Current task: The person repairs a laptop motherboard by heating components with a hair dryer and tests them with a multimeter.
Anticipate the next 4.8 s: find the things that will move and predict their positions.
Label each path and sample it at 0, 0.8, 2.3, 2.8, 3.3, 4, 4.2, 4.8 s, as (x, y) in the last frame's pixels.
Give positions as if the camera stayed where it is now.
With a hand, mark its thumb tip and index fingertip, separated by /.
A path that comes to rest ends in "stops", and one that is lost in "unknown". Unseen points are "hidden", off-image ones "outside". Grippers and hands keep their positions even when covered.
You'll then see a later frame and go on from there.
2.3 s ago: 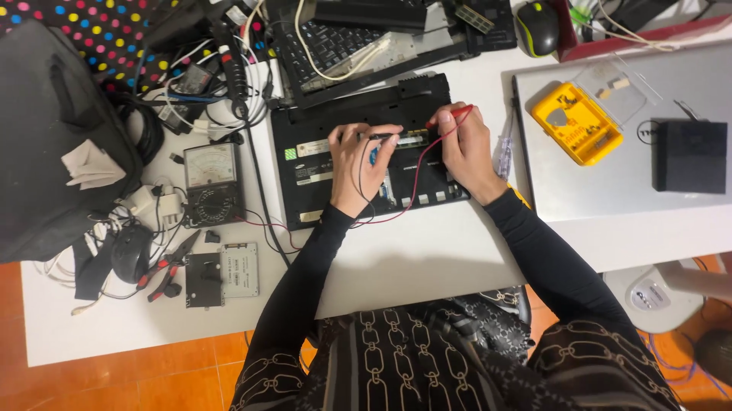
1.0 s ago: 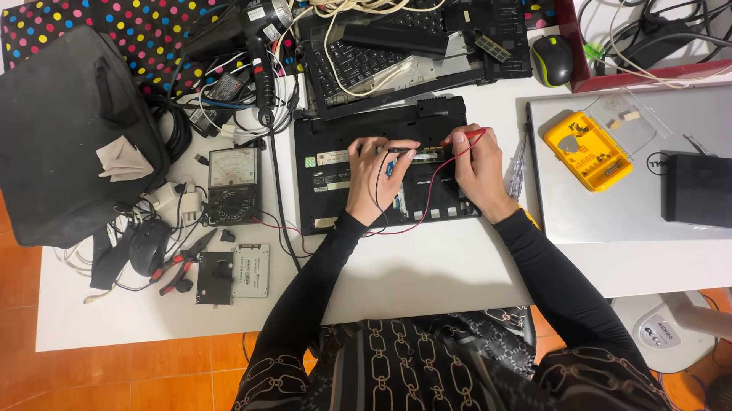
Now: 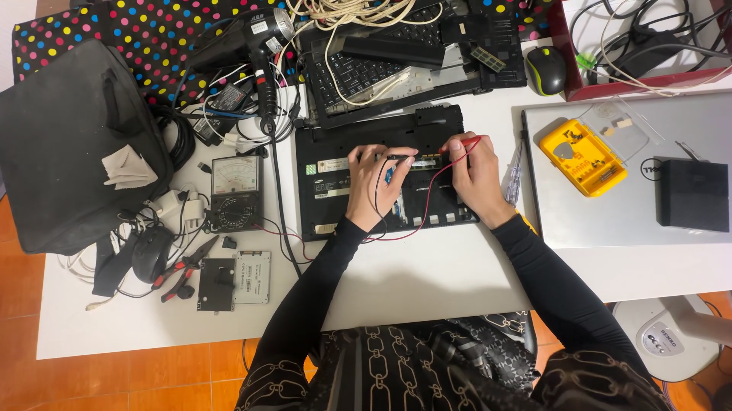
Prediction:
red multimeter probe: (460, 144) (443, 155) (472, 143) (476, 140) (468, 144) (438, 150) (431, 154) (454, 136)
black multimeter probe: (398, 156) (420, 164) (474, 161) (478, 158) (468, 161) (431, 159) (413, 156) (389, 159)
right hand: (453, 141)/(447, 149) (440, 162)/(429, 140) (460, 156)/(459, 144) (463, 153)/(461, 141) (454, 158)/(453, 145) (438, 158)/(428, 142) (430, 160)/(422, 145) (444, 140)/(438, 126)

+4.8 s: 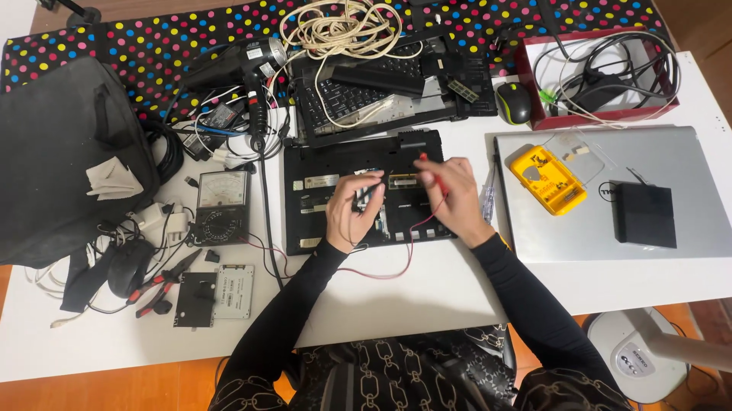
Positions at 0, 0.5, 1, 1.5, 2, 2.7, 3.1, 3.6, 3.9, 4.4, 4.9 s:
red multimeter probe: (432, 172) (454, 163) (443, 175) (443, 177) (443, 175) (447, 174) (443, 173) stops
right hand: (423, 175)/(418, 163) (450, 156)/(437, 165) (436, 168)/(429, 180) (438, 168)/(430, 179) (437, 169)/(429, 178) (441, 167)/(432, 176) (439, 165)/(430, 177) stops

